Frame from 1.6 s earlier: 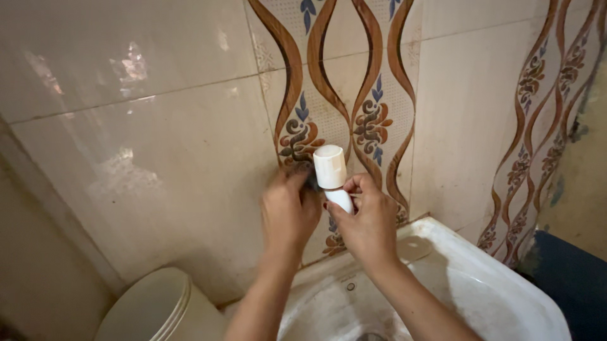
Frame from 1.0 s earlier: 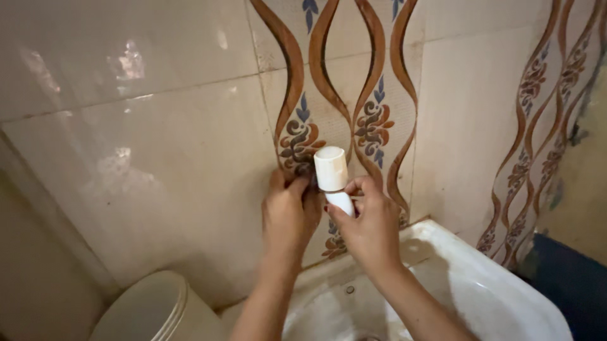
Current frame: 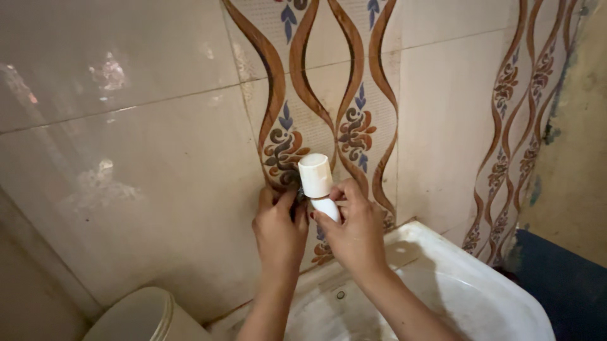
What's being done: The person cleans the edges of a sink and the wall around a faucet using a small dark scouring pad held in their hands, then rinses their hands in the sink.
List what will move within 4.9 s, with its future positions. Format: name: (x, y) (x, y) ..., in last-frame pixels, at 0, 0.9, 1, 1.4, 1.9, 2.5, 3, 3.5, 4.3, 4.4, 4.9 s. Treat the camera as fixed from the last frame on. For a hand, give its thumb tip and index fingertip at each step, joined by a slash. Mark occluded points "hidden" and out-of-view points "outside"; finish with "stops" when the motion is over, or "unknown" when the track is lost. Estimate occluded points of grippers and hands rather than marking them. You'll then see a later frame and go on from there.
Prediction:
dark steel scouring pad: (297, 192) (297, 199) (300, 220) (291, 151) (294, 205) (319, 203) (323, 204) (324, 204) (338, 202) (339, 206) (332, 197)
left hand: (302, 203)/(295, 186) (299, 217)/(295, 204) (293, 236)/(295, 216) (288, 171)/(287, 153) (306, 215)/(289, 211) (308, 211)/(301, 190) (312, 218)/(304, 204) (313, 213)/(305, 204) (326, 213)/(318, 205) (325, 216)/(320, 204) (324, 210)/(314, 200)
right hand: (318, 210)/(333, 195) (317, 212)/(333, 198) (314, 213)/(331, 198) (319, 211)/(332, 196) (321, 227)/(316, 198) (330, 218)/(322, 192) (336, 212)/(331, 192) (335, 206)/(331, 190) (343, 210)/(336, 194) (345, 213)/(338, 196) (343, 204)/(334, 189)

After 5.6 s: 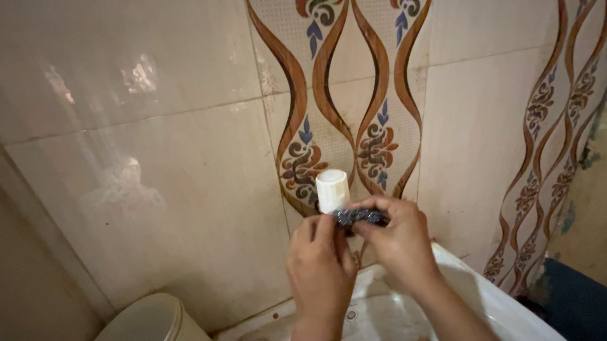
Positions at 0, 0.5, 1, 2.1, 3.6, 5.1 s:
dark steel scouring pad: (355, 218) (348, 225) (346, 225) (342, 220) (353, 217) (350, 234)
left hand: (338, 231)/(332, 216) (340, 234)/(330, 221) (356, 225)/(339, 219) (331, 227)/(325, 220) (354, 222)/(340, 218) (344, 244)/(332, 227)
right hand: (354, 221)/(350, 210) (357, 227)/(352, 207) (359, 209)/(354, 204) (351, 216)/(351, 202) (366, 210)/(360, 201) (360, 240)/(352, 223)

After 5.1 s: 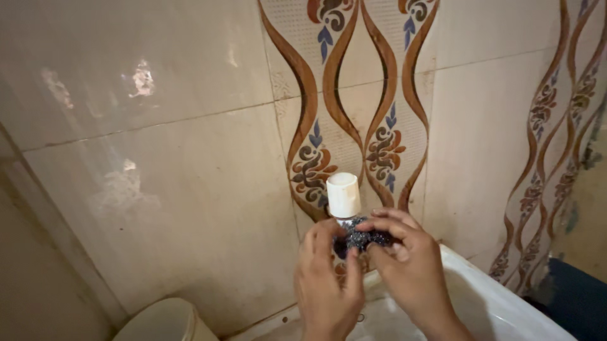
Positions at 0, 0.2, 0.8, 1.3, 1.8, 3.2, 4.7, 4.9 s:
dark steel scouring pad: (359, 238) (365, 235) (355, 240) (347, 238) (367, 231) (352, 229) (336, 233) (346, 231)
left hand: (353, 248)/(341, 231) (347, 231)/(335, 229) (342, 227)/(345, 233) (328, 221)/(336, 226) (349, 217)/(350, 224) (329, 214)/(334, 215) (326, 216)/(328, 216) (330, 218)/(330, 212)
right hand: (369, 244)/(360, 226) (367, 233)/(362, 221) (366, 222)/(358, 222) (359, 219)/(359, 215) (369, 206)/(361, 201) (368, 206)/(381, 200) (355, 219)/(356, 232) (367, 211)/(359, 220)

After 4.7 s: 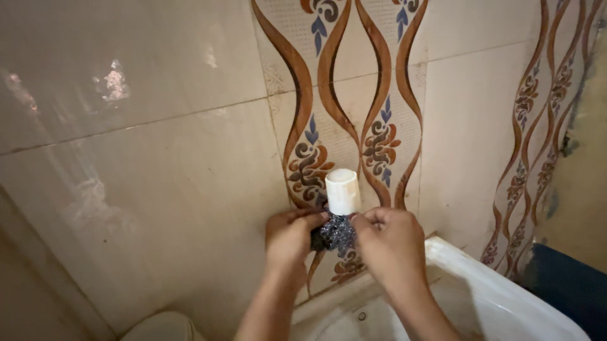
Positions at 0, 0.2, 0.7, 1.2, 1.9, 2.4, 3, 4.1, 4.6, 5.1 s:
dark steel scouring pad: (335, 233) (344, 230) (335, 226) (346, 230) (359, 231) (356, 227) (360, 233) (415, 268) (424, 263) (402, 273)
left hand: (324, 217)/(325, 216) (328, 218)/(327, 211) (316, 209)/(315, 203) (327, 221)/(320, 213) (352, 223)/(344, 229) (354, 216)/(341, 219) (340, 219)/(334, 232) (404, 281)/(402, 271) (410, 288)/(395, 271) (405, 283)/(395, 273)
right hand: (354, 218)/(355, 230) (365, 208)/(357, 218) (353, 223)/(352, 228) (363, 205)/(359, 213) (367, 206)/(366, 220) (364, 210)/(356, 208) (363, 210)/(358, 202) (427, 284)/(413, 267) (435, 272)/(419, 265) (427, 284)/(414, 273)

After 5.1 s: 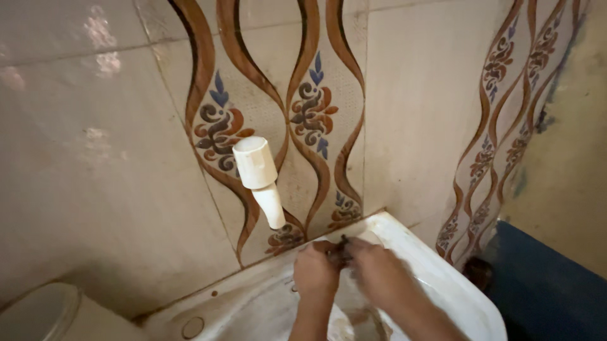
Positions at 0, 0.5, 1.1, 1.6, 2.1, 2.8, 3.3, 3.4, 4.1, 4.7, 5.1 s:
dark steel scouring pad: (341, 252) (328, 252) (298, 253) (288, 265) (292, 263) (308, 254) (314, 251) (315, 251) (323, 248) (294, 258) (248, 285)
left hand: (345, 261)/(337, 251) (320, 250)/(318, 228) (287, 257)/(290, 252) (278, 254)/(279, 260) (283, 251)/(288, 247) (296, 249)/(299, 252) (267, 253)/(269, 258) (262, 253)/(263, 259) (313, 241)/(315, 248) (288, 262)/(288, 259) (237, 275)/(239, 281)
right hand: (361, 265)/(352, 253) (328, 256)/(324, 244) (311, 260)/(304, 248) (286, 276)/(288, 267) (290, 266)/(292, 263) (308, 251)/(310, 249) (275, 267)/(279, 269) (263, 272)/(271, 272) (319, 241)/(319, 233) (290, 257)/(289, 255) (247, 283)/(246, 278)

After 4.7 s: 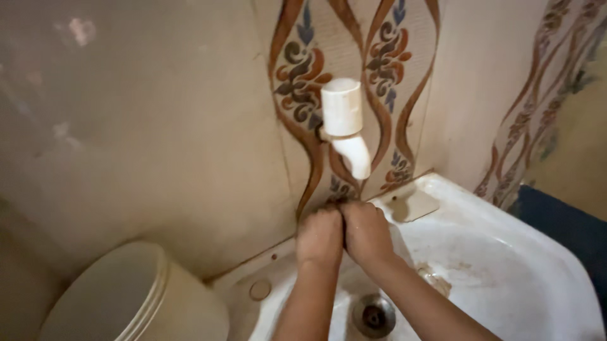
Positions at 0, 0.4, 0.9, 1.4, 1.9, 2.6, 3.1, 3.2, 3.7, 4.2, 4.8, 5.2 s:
dark steel scouring pad: (342, 223) (298, 251) (364, 221) (352, 226) hidden hidden hidden hidden hidden hidden (287, 269) (271, 264)
left hand: (332, 228)/(332, 225) (281, 244)/(283, 249) (349, 217)/(350, 220) (338, 222)/(342, 228) (287, 261)/(290, 269) (274, 287)/(278, 291) (265, 260)/(267, 264) (267, 257)/(269, 261) (268, 278)/(271, 285) (266, 276)/(269, 282) (268, 269)/(271, 271) (258, 281)/(261, 286)
right hand: (344, 219)/(341, 218) (303, 247)/(301, 242) (362, 219)/(359, 213) (351, 221)/(350, 217) (298, 269)/(295, 261) (287, 300)/(288, 291) (278, 260)/(278, 257) (278, 262)/(280, 258) (280, 277)/(276, 282) (281, 283)/(282, 277) (289, 267)/(287, 262) (281, 264)/(283, 261)

